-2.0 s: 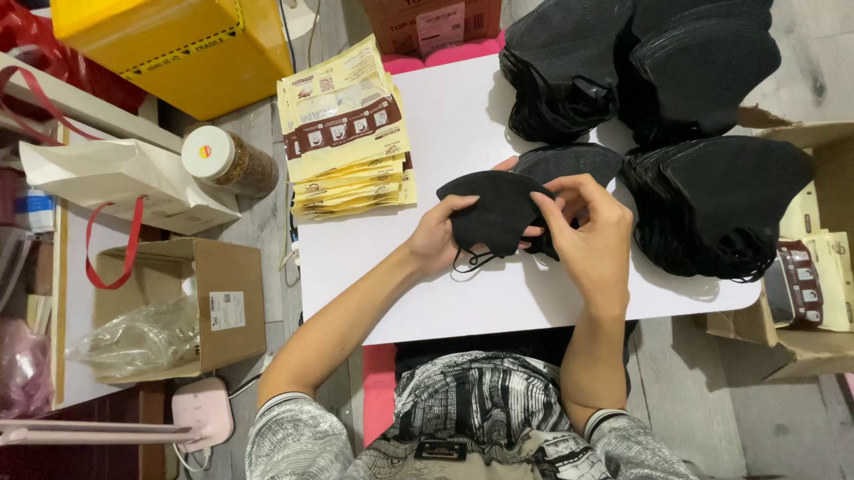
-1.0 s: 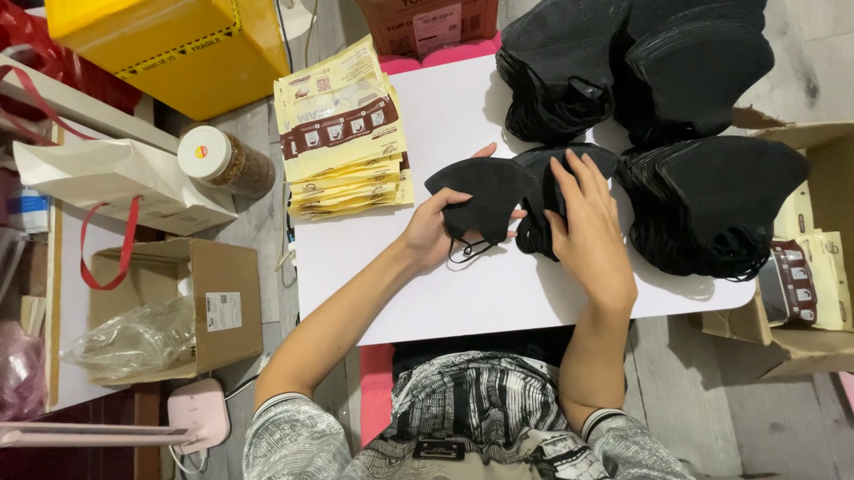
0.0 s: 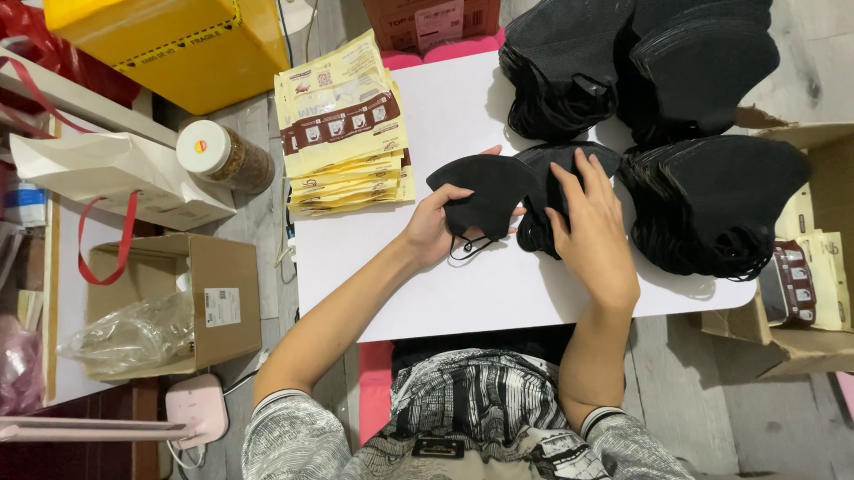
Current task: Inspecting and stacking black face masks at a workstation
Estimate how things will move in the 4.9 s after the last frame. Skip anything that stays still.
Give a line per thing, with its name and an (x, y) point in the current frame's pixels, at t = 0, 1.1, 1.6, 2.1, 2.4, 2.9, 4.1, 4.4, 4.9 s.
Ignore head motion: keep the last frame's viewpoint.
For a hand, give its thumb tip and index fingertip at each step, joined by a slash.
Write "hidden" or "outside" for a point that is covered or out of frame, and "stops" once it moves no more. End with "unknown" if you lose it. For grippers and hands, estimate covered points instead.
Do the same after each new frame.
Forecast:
black face mask: (555, 176) (555, 176) (552, 178) (550, 184) (550, 194) (551, 200) (542, 210) (539, 211) (536, 219)
left hand: (476, 174)/(505, 170) (468, 180)/(487, 139) (466, 175)/(487, 140) (467, 175)/(486, 139) (465, 173)/(483, 138) (466, 173)/(485, 139) (466, 160)/(506, 168) (465, 172)/(484, 138) (462, 162)/(501, 165)
right hand: (549, 214)/(551, 168) (550, 211)/(557, 163) (554, 208)/(554, 166) (552, 209)/(559, 165) (546, 212)/(559, 188) (542, 205)/(560, 211) (545, 214)/(555, 181) (545, 214)/(555, 183) (543, 216)/(558, 203)

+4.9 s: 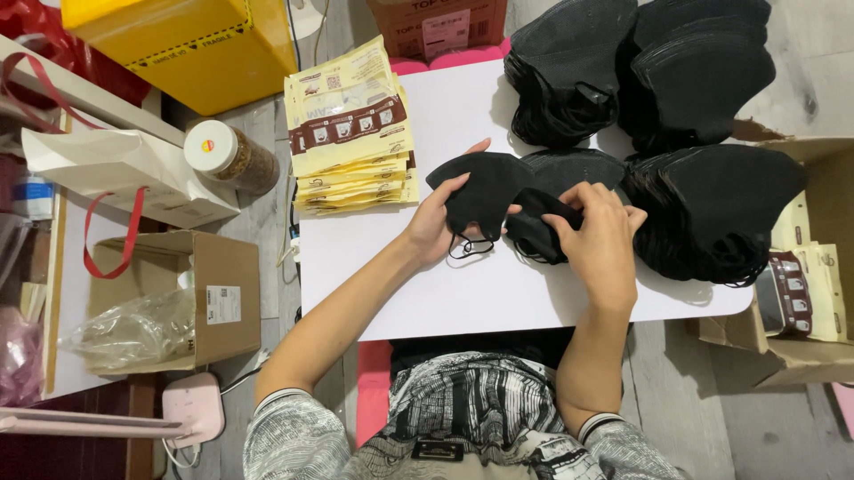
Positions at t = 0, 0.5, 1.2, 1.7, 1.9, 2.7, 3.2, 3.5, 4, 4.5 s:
small bunch of black face masks: (482, 189) (477, 188) (475, 188) (475, 189) (475, 189) (484, 192) (489, 200) (491, 211) (493, 214) (494, 218)
black face mask: (540, 219) (549, 222) (575, 203) (564, 204) (554, 218) (508, 262) (494, 217) stops
left hand: (468, 164)/(505, 169) (462, 171)/(486, 145) (454, 168)/(482, 143) (454, 169)/(481, 141) (456, 172)/(480, 143) (467, 173)/(492, 143) (464, 172)/(502, 155) (435, 163)/(504, 160) (431, 168)/(511, 170) (484, 197)/(511, 184)
right hand: (546, 220)/(560, 208) (555, 208)/(567, 205) (609, 184)/(612, 190) (616, 202)/(602, 200) (598, 213)/(585, 210) (535, 251)/(522, 244) (518, 225)/(529, 216) (526, 203)/(546, 210) (524, 199)/(553, 211) (519, 201)/(557, 215)

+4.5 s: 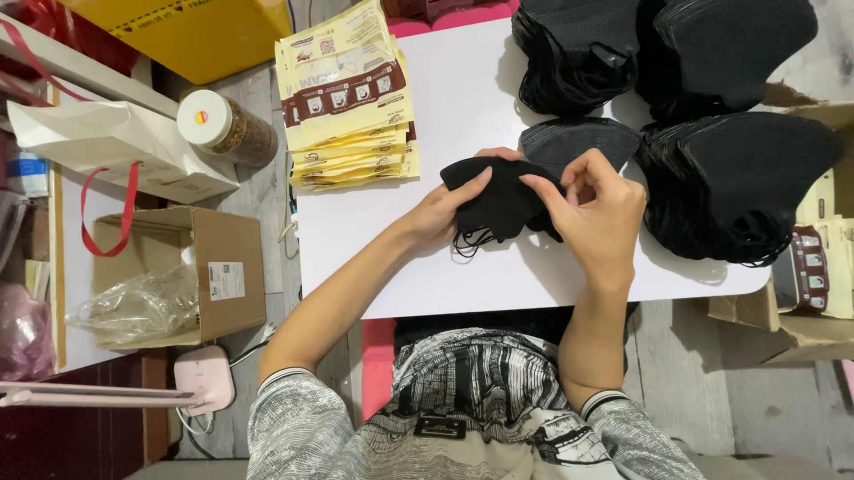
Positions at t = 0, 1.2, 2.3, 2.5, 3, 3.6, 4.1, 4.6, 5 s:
small bunch of black face masks: (499, 193) (494, 185) (492, 185) (492, 183) (493, 184) (484, 172) (478, 166) stops
black face mask: (500, 199) (494, 189) (492, 188) (492, 186) (493, 187) (484, 173) (478, 168) stops
left hand: (488, 171)/(517, 156) (481, 166)/(518, 131) (482, 164)/(514, 138) (482, 163)/(516, 132) (481, 165)/(516, 133) (474, 152)/(501, 121) (469, 143)/(492, 116) stops
right hand: (526, 174)/(566, 190) (541, 177)/(546, 190) (540, 178)/(548, 192) (540, 178)/(548, 192) (542, 177)/(549, 190) (568, 167)/(578, 147) (557, 186)/(579, 138) (553, 188)/(581, 138) (554, 189)/(590, 135)

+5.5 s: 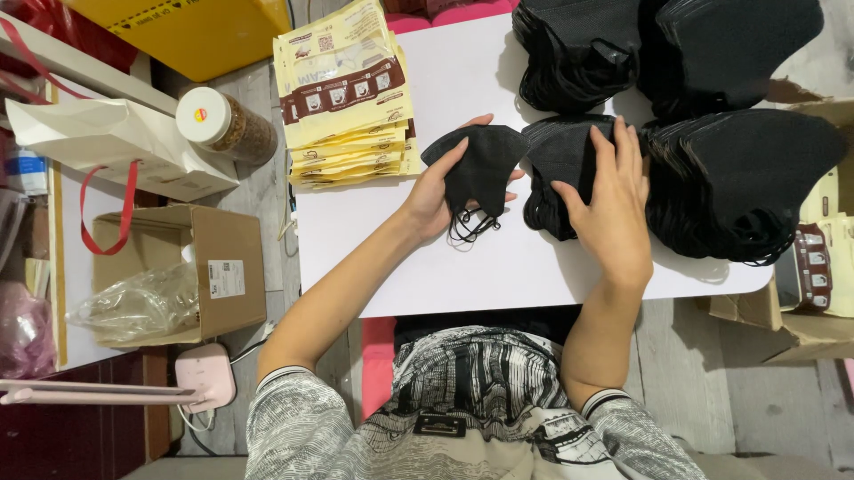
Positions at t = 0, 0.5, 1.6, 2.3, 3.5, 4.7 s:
black face mask: (567, 155) (567, 155) (572, 158) (578, 183) (591, 206) (523, 271)
left hand: (469, 139)/(490, 118) (468, 139)/(489, 119) (470, 138)/(491, 119) (467, 134)/(488, 118) (469, 140)/(490, 118) (467, 138)/(506, 126)
right hand: (554, 185)/(592, 131) (566, 181)/(591, 132) (576, 181)/(584, 142) (565, 183)/(582, 153) (575, 200)/(604, 189) (543, 224)/(526, 214)

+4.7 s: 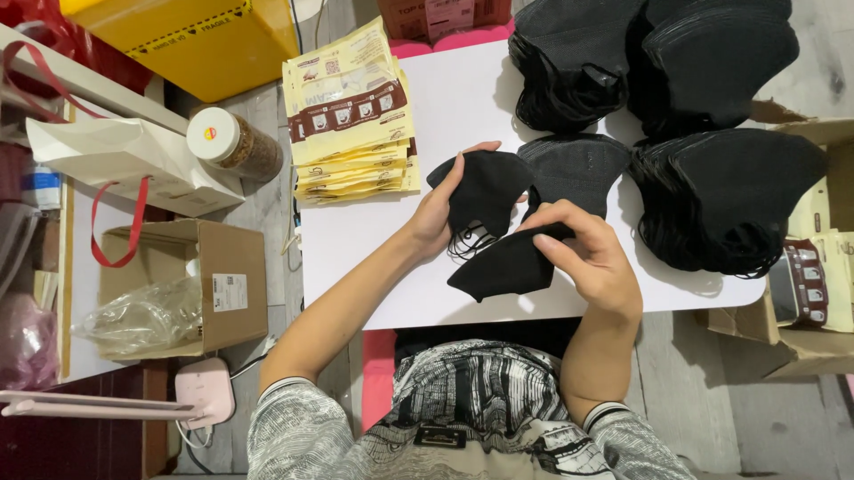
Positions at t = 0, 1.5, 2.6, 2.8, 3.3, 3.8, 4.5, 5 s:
small bunch of black face masks: (483, 185) (495, 176) (494, 200) stops
black face mask: (507, 264) (480, 219) (488, 206) (491, 208) (491, 207) (489, 204) stops
left hand: (465, 154)/(502, 143) (468, 158)/(506, 149) (450, 164)/(510, 161) (483, 173)/(513, 165) (484, 184)/(510, 166) (476, 171)/(506, 154) (486, 178)/(511, 163) (476, 173)/(505, 152)
right hand: (538, 235)/(521, 226) (518, 207)/(523, 203) (525, 186)/(557, 198) (525, 186)/(557, 200) (523, 186)/(563, 193) (527, 187)/(540, 203) stops

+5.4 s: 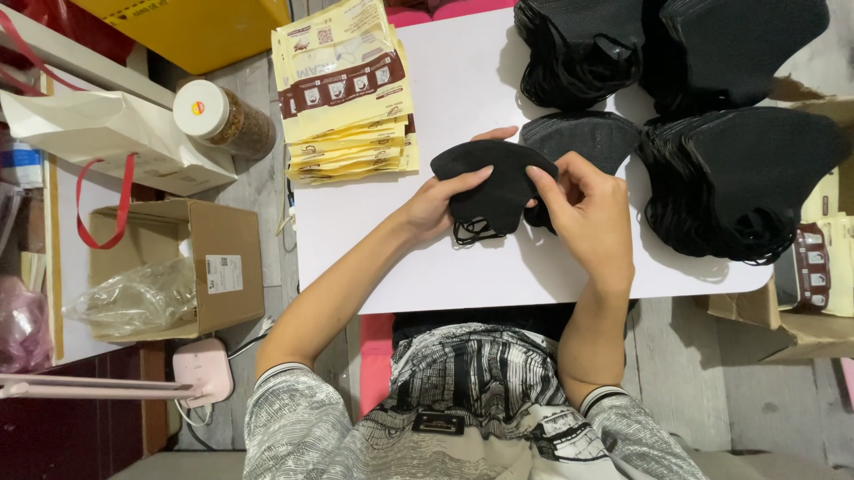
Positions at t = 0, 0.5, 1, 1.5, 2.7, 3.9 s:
small bunch of black face masks: (494, 180) (496, 179) (488, 171) stops
black face mask: (492, 184) (495, 183) (488, 174) stops
left hand: (493, 173)/(516, 134) (494, 169)/(514, 128) (484, 151)/(510, 122) (479, 146)/(501, 115) (474, 137)/(501, 113) (474, 139)/(504, 117)
right hand: (532, 169)/(544, 189) (538, 165)/(550, 185) (576, 146)/(578, 153) (564, 179)/(574, 145) (563, 180)/(588, 129) (563, 179)/(590, 128)

